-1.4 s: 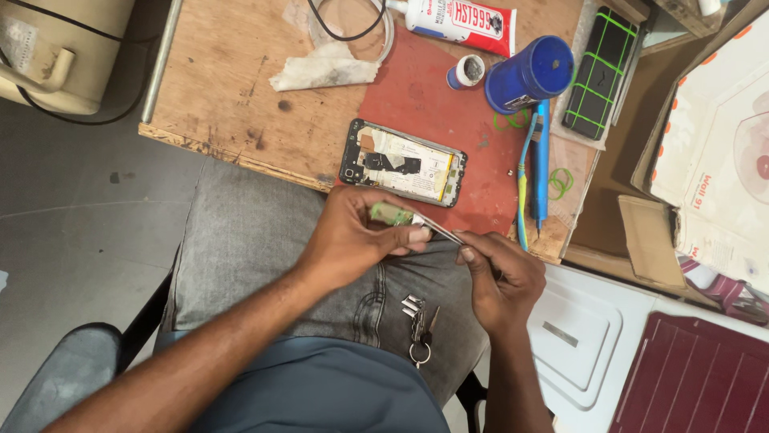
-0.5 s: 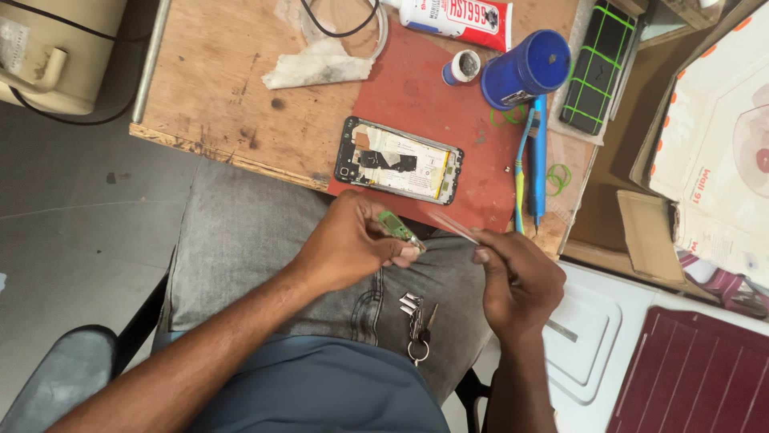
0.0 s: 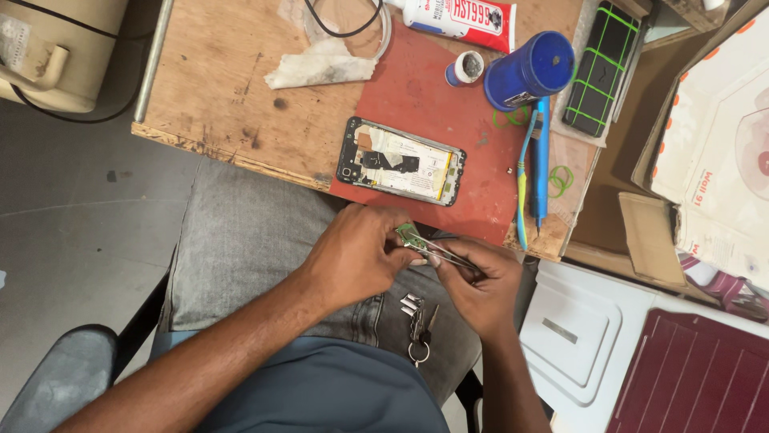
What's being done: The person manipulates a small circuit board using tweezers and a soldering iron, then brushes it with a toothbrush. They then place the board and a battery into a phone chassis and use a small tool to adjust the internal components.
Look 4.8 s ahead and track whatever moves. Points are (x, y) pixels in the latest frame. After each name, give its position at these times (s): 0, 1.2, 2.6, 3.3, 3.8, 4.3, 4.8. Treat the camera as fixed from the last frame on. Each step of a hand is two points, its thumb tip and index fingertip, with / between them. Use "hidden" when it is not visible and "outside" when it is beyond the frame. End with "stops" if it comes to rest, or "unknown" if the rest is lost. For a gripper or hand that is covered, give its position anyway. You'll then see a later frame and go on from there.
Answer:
small green circuit board: (412, 238) (420, 251) (417, 240) (423, 245) (429, 242) stops
metal tweezers: (447, 255) (456, 250) (460, 237) (462, 259) (454, 261) (444, 278) (425, 297)
left hand: (415, 257)/(410, 245) (416, 261)/(417, 243) (424, 229)/(414, 248) (429, 243)/(418, 255) (434, 237)/(422, 252) (423, 226)/(416, 256) (427, 224)/(419, 256)
right hand: (438, 258)/(437, 244) (440, 254)/(442, 256) (445, 248)/(445, 241) (446, 246)/(457, 244) (449, 255)/(457, 255) (440, 264)/(453, 250) (437, 265)/(441, 260)

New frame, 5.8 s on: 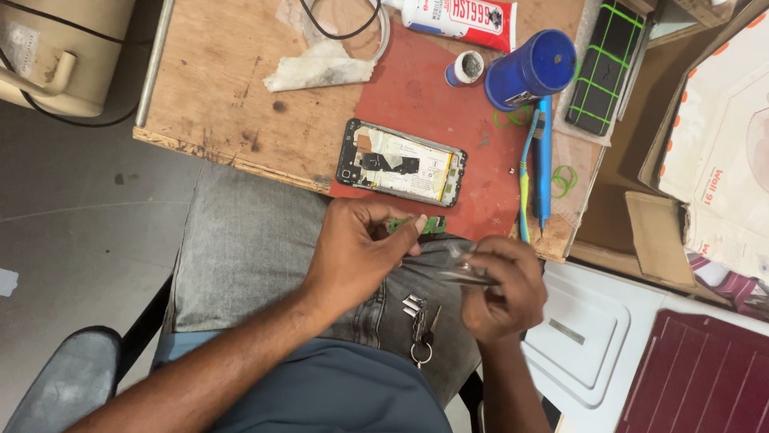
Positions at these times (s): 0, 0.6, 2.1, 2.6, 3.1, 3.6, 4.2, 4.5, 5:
small green circuit board: (421, 225) (426, 224) (426, 216) (429, 213) (453, 230) (454, 228) (458, 234) (448, 235) (451, 247)
metal tweezers: (466, 278) (546, 214) (444, 237) (454, 245) (502, 253) (498, 242) (497, 229) (500, 226) (546, 210)
left hand: (422, 224)/(423, 232) (422, 225)/(426, 229) (420, 225)/(428, 221) (420, 223)/(428, 225) (446, 249)/(446, 238) (446, 248)/(446, 235) (442, 242)/(448, 241) (435, 239)/(442, 243) (444, 261)/(439, 245)
right hand: (466, 256)/(475, 254) (529, 218)/(539, 206) (443, 249)/(443, 230) (450, 250)/(451, 234) (466, 235)/(474, 222) (464, 231)/(466, 230) (474, 234)/(470, 233) (477, 235)/(472, 235) (535, 203)/(535, 197)

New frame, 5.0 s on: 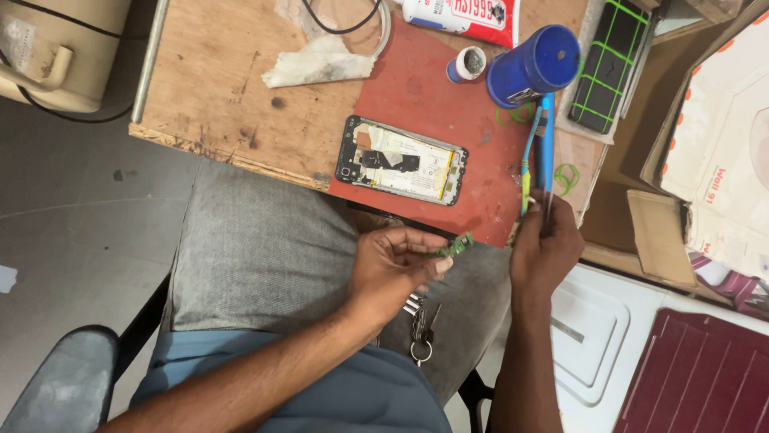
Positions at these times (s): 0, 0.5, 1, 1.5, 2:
small green circuit board: (452, 249) (446, 233) (454, 220) (497, 211) (496, 209)
metal tweezers: (548, 212) (494, 183) stops
opened phone chassis: (401, 161) (401, 161) (401, 161) (401, 161) (405, 180)
left hand: (445, 263)/(440, 246) (447, 246)/(442, 230) (458, 230)/(449, 221) (453, 224)/(451, 177) (417, 198)/(433, 143)
right hand: (537, 204)/(536, 199) (532, 220)/(524, 221) (507, 215)/(515, 203) (504, 216)/(504, 211) (496, 215)/(506, 192)

